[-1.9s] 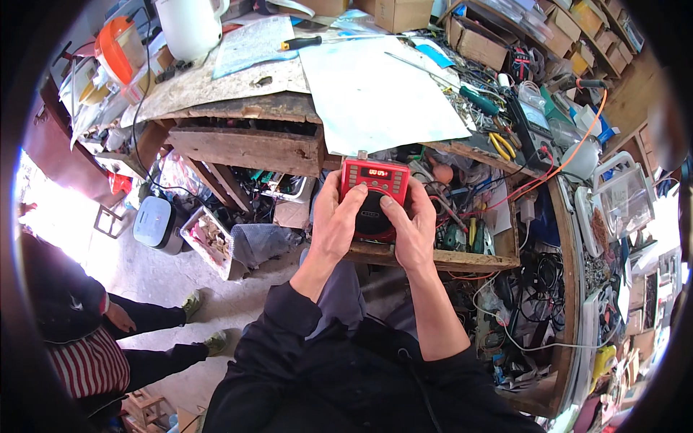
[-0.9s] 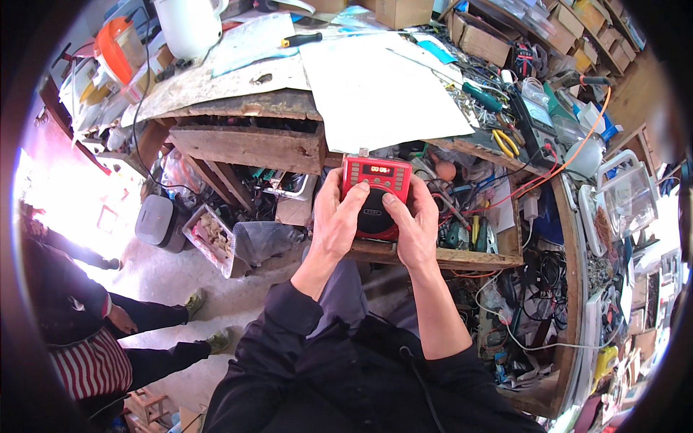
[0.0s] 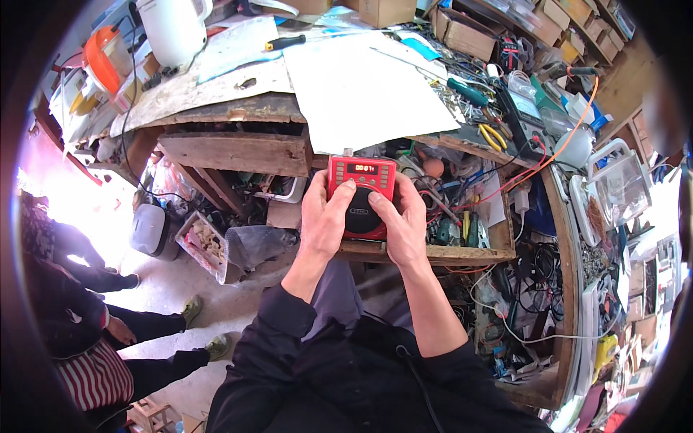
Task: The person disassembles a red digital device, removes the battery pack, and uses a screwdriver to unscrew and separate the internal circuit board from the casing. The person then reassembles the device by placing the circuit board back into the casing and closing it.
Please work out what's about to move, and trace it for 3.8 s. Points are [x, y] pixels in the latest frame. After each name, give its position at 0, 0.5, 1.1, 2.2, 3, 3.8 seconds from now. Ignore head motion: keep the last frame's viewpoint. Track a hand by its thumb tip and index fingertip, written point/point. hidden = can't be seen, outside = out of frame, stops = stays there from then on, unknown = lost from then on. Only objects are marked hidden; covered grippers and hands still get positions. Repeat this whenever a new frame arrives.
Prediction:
left hand: [349, 181]/[348, 173] [349, 181]/[347, 174] [349, 182]/[348, 172] [346, 187]/[343, 166] [339, 181]/[341, 163] [367, 218]/[357, 175]
right hand: [371, 195]/[379, 172] [373, 195]/[378, 172] [372, 195]/[378, 172] [383, 193]/[379, 168] [378, 187]/[377, 166] [378, 191]/[395, 182]

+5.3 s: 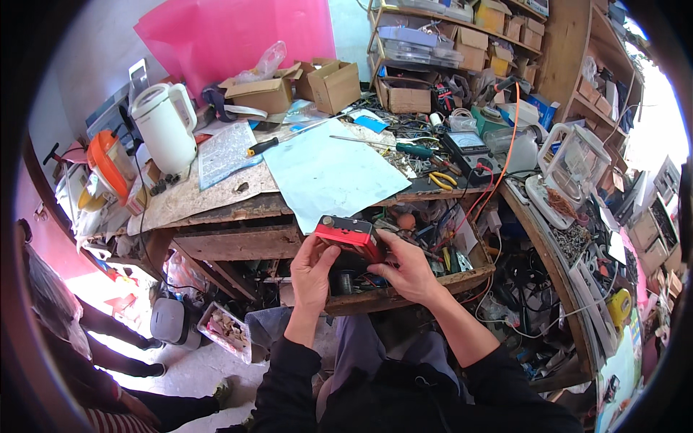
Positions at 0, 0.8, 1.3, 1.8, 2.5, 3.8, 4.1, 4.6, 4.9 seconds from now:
red portable radio: [349, 239] [354, 247] [364, 250] [361, 249] [358, 255] [376, 274] [372, 276] [388, 255] [387, 234]
black battery cover: [363, 229] [369, 237] [377, 241] [374, 240] [372, 245] [388, 265] [383, 266] [393, 241] [389, 219]
left hand: [338, 251]/[327, 225] [370, 286]/[320, 228] [370, 284]/[329, 233] [369, 286]/[321, 233] [362, 289]/[322, 240] [382, 305]/[347, 255] [381, 306]/[346, 261] [373, 268]/[359, 241] [370, 245]/[364, 224]
right hand: [370, 269]/[371, 231] [380, 262]/[391, 212] [395, 262]/[397, 217] [390, 260]/[399, 215] [386, 270]/[402, 216] [378, 302]/[388, 227] [377, 300]/[393, 220] [396, 266]/[398, 220] [395, 231]/[395, 198]

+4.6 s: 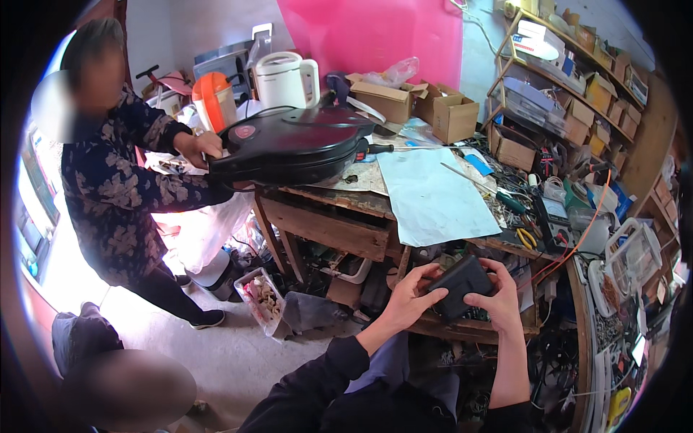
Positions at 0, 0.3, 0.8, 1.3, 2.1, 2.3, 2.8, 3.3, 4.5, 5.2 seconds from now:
red portable radio: [460, 288] [468, 269] [459, 208] [454, 214] [450, 211] [450, 210] [455, 212] stops
black battery cover: [469, 277] [475, 257] [466, 198] [461, 202] [461, 200] [461, 200] [464, 201] [467, 204] [470, 210] [472, 211]
left hand: [443, 294]/[439, 266] [451, 273]/[450, 253] [451, 203]/[440, 200] [441, 205]/[440, 193] [435, 201]/[441, 190] [437, 203]/[443, 193] [434, 205]/[443, 197] [434, 206]/[444, 196] [448, 235]/[445, 183] [447, 237]/[444, 184]
right hand: [464, 300]/[479, 260] [477, 268]/[485, 239] [469, 198]/[469, 190] [470, 218]/[471, 194] [464, 226]/[464, 191] [465, 227]/[465, 194] [468, 224]/[462, 183] [472, 201]/[470, 196] [475, 235]/[461, 193] [486, 232]/[465, 196]

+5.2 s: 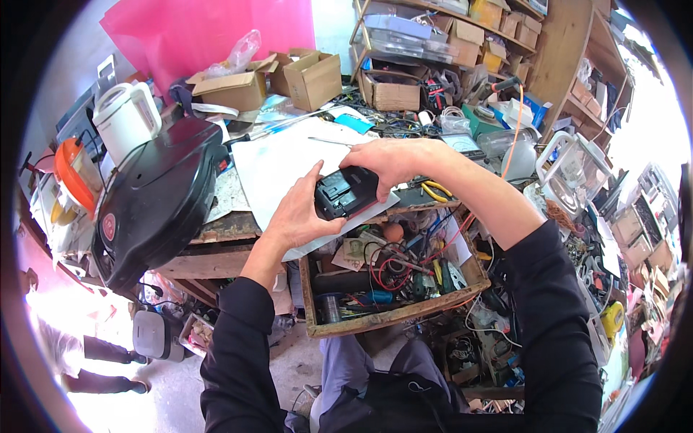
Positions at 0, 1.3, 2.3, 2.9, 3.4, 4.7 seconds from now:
red portable radio: [345, 193] [347, 192] [348, 193] [340, 184] [336, 189] [311, 186]
black battery cover: [360, 183] [362, 183] [394, 154] [372, 153] [380, 145] [380, 145]
left hand: [340, 224]/[317, 162] [338, 226]/[316, 163] [337, 225]/[321, 162] [333, 222]/[311, 152] [329, 221]/[310, 157] [302, 190]/[292, 157]
right hand: [385, 200]/[346, 167] [384, 199]/[355, 166] [413, 172]/[384, 135] [378, 161]/[375, 145] [367, 181]/[363, 173] [443, 318]/[448, 312]

